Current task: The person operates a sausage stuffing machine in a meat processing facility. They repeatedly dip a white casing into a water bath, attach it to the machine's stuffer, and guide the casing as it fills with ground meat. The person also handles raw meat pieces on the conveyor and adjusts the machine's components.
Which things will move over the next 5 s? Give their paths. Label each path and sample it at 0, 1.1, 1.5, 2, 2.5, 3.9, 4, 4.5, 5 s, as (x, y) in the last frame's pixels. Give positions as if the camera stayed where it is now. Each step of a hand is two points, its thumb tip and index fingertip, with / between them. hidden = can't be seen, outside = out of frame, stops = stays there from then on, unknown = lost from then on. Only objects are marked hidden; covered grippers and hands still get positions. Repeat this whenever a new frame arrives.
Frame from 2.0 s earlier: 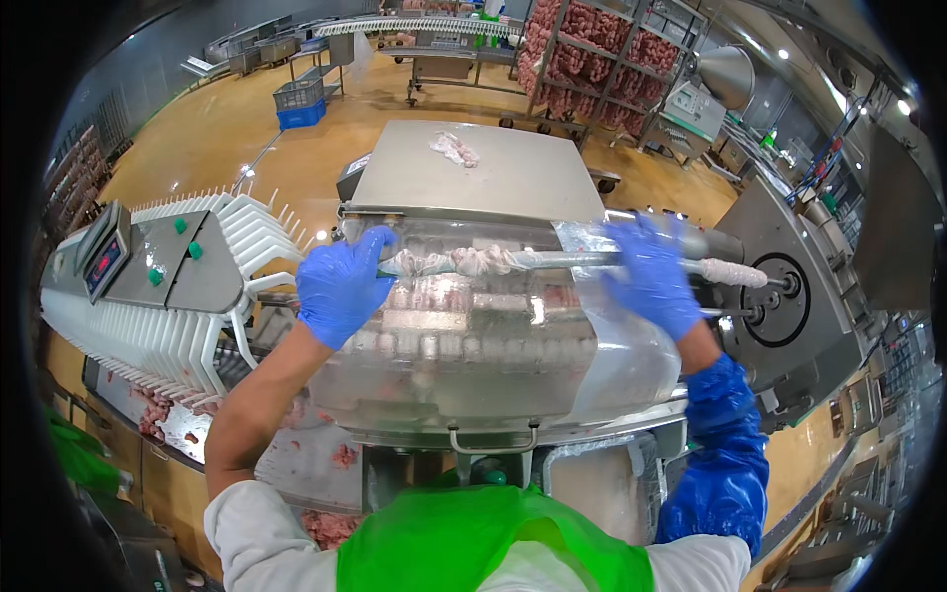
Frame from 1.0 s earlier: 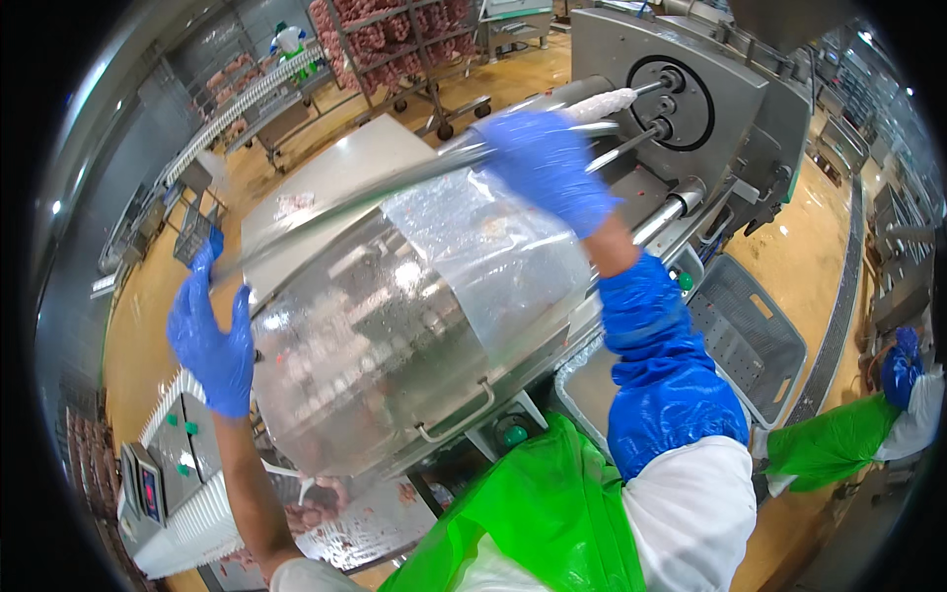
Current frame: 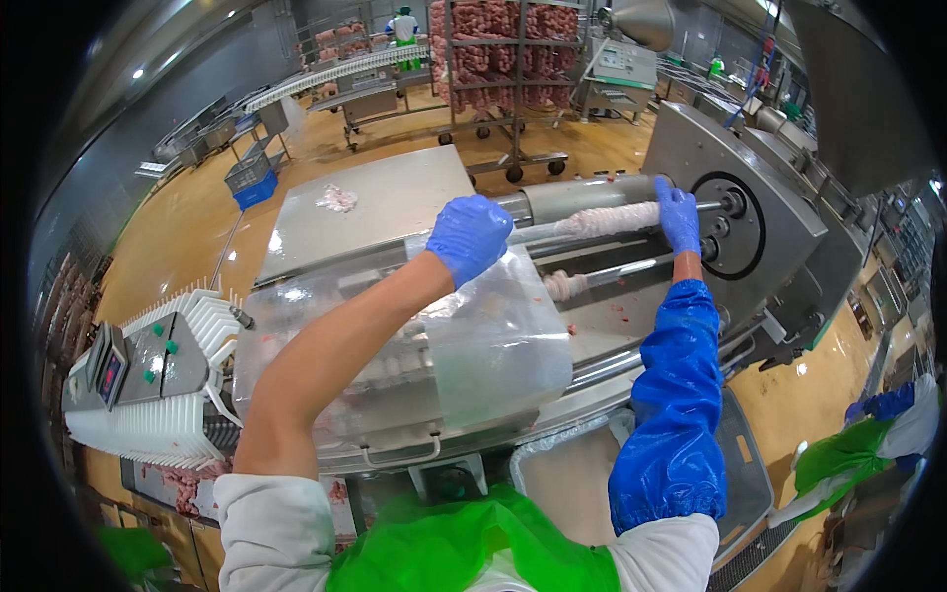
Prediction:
white sausage casing: (613, 219) (592, 226) stops
left hand: (496, 240)/(489, 235) (341, 399)/(332, 395) (407, 503)/(398, 498) (421, 506)/(415, 500) (455, 499)/(461, 507) (391, 511)/(399, 523) (350, 539)/(360, 545) (474, 511)/(478, 483) (482, 507)/(479, 462)
right hand: (659, 187)/(669, 195) (547, 303)/(540, 299) (572, 297)/(568, 283) (550, 319)/(564, 318) (591, 351)/(581, 350) (654, 413)/(683, 402) (655, 406)/(680, 402) stops

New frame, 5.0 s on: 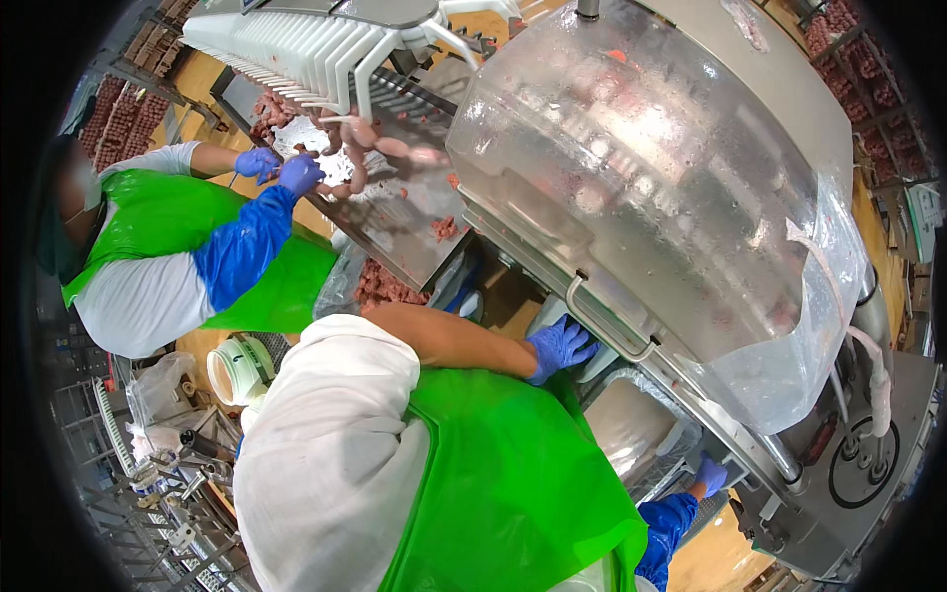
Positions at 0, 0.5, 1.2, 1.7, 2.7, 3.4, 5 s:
white sausage casing: (880, 397) (880, 397) (880, 397) (833, 374) stops
string of sausage links: hidden hidden hidden hidden (542, 73) (509, 57) (398, 156)
left hand: (550, 373)/(596, 343) (547, 376)/(590, 349) (524, 369)/(561, 341) (537, 376)/(572, 351) (485, 72)/(517, 79) (470, 57)/(507, 60) (402, 160)/(415, 153)
right hand: (704, 452)/(713, 463) (705, 452)/(714, 464) (700, 451)/(706, 465) (806, 392)/(824, 384) (777, 374)/(782, 371) (767, 376)/(771, 373) (391, 185)/(398, 170)

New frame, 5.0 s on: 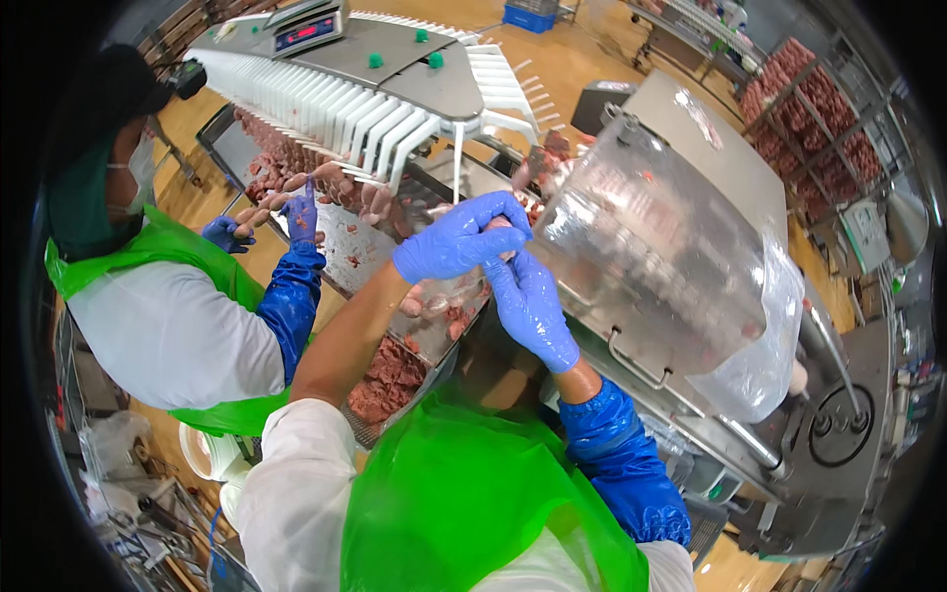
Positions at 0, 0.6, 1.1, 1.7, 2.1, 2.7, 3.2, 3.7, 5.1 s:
string of sausage links: (503, 231) (429, 230) (417, 217) (444, 262) (389, 282) (353, 261) (387, 277) (378, 228) (350, 180)
left hand: (515, 235)/(518, 231) (420, 223)/(436, 230) (420, 220)/(426, 198) (448, 289)/(436, 290) (367, 284)/(363, 298) (348, 259)/(340, 267) (384, 245)/(380, 243) (392, 275)/(388, 266) (356, 196)/(373, 197)
right hand: (497, 255)/(492, 243) (454, 202)/(454, 167) (421, 242)/(411, 217) (448, 287)/(446, 280) (473, 375)/(483, 389) (427, 320)/(436, 306) (390, 306)/(395, 325) (366, 253)/(375, 256) (341, 142)/(348, 132)

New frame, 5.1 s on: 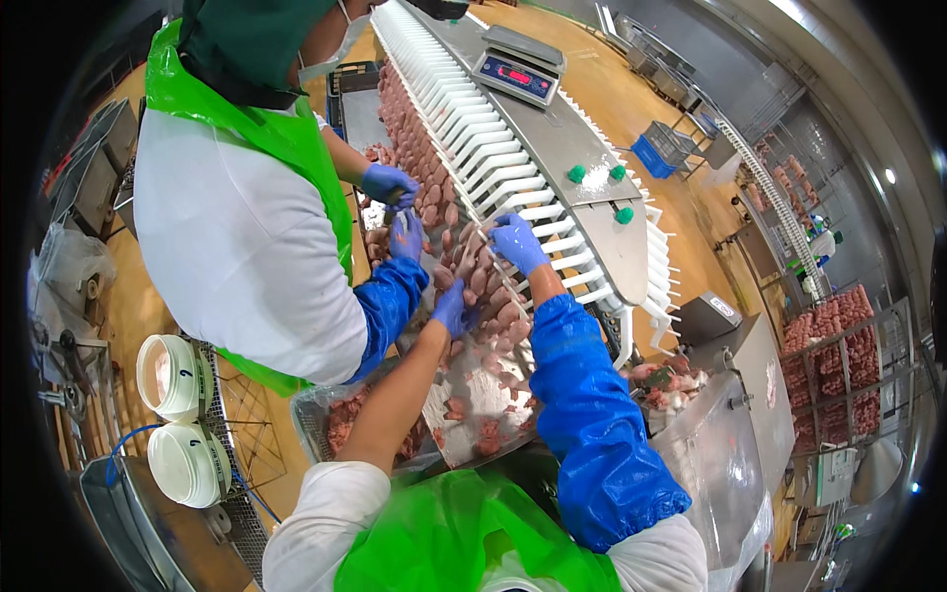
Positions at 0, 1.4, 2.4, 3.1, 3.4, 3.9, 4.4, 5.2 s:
white sausage casing: hidden (724, 582) (712, 560) (725, 580) stops
string of sausage links: (471, 269) (494, 312) (494, 312) (494, 312) hidden hidden hidden hidden
left hand: (459, 280)/(472, 290) (711, 444)/(709, 442) (725, 439)/(715, 433) (734, 456)/(727, 448) (728, 456)/(721, 450) (641, 572)/(618, 570) (555, 569)/(549, 581) (341, 406)/(336, 410)
right hand: (490, 232)/(497, 223) (699, 566)/(697, 562) (697, 577)/(701, 572) (680, 585)/(681, 582) outside (609, 564)/(619, 559) (570, 584)/(569, 585) outside

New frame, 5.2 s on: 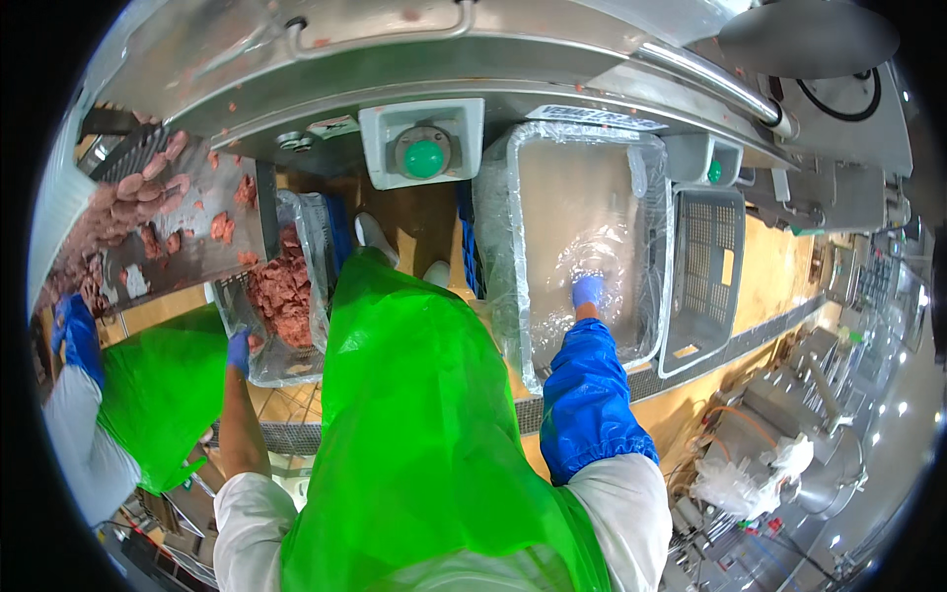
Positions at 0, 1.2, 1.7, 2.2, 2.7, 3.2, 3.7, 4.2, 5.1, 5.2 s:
metal casing rod: hidden (632, 242) (588, 214) (519, 175) (613, 166) (638, 219) (537, 106) (465, 30) hidden hidden
white sausage casing: hidden (646, 230) (593, 203) (532, 169) (627, 132) (617, 202) (554, 110) (465, 30) hidden hidden
left hand: (258, 325)/(265, 329) (471, 249)/(481, 237) (504, 252)/(476, 231) (428, 230)/(411, 212) (502, 281)/(535, 239) (498, 169)/(541, 124) (492, 127)/(556, 77) (297, 81)/outside unknown
right hand: (591, 271)/(596, 270) (614, 252)/(611, 234) (617, 255)/(608, 256) (633, 243)/(622, 233) (570, 211)/(595, 162) (664, 253)/(708, 189) (658, 159)/(683, 137) (634, 80)/(659, 37) unknown

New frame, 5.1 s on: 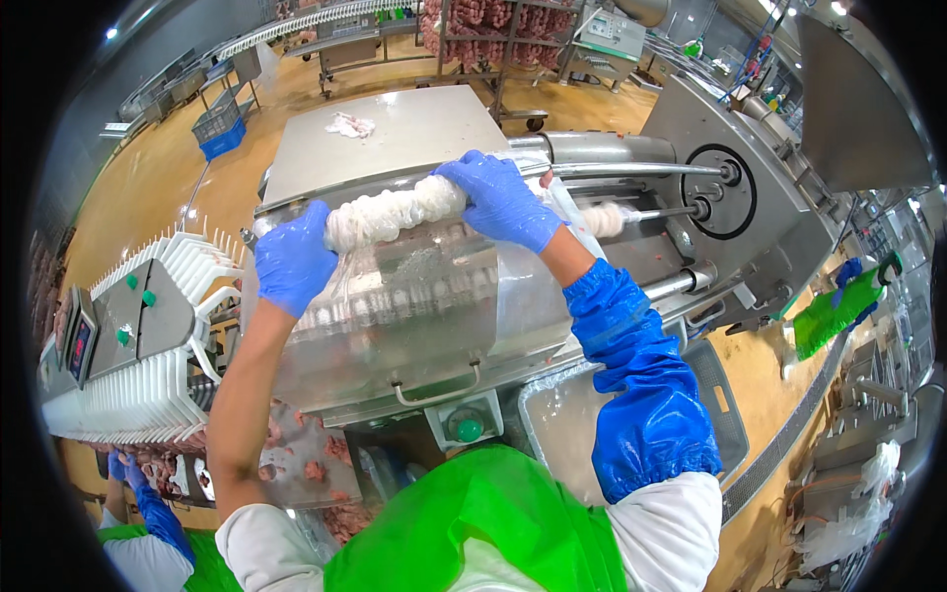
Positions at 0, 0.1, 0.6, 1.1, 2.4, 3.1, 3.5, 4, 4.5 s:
metal casing rod: (392, 212) (393, 213) (399, 215) (395, 215) (394, 209) (416, 201) (428, 199) (417, 197) (308, 208)
white sausage casing: (394, 212) (394, 213) (399, 217) (395, 220) (363, 225) (642, 159) (647, 157) (672, 161) (601, 165)
left hand: (325, 240)/(322, 222) (320, 245)/(321, 224) (316, 253)/(319, 222) (334, 248)/(326, 226) (326, 226)/(332, 191) (320, 224)/(325, 184) (317, 226)/(329, 184) (323, 224)/(323, 185) (230, 249)/(215, 203)
right hand: (467, 203)/(440, 177) (462, 206)/(438, 180) (588, 184)/(590, 165) (585, 181)/(588, 175) (509, 199)/(499, 160) (511, 201)/(511, 180) (507, 194)/(508, 182) (620, 176)/(626, 163) (431, 206)/(417, 138)

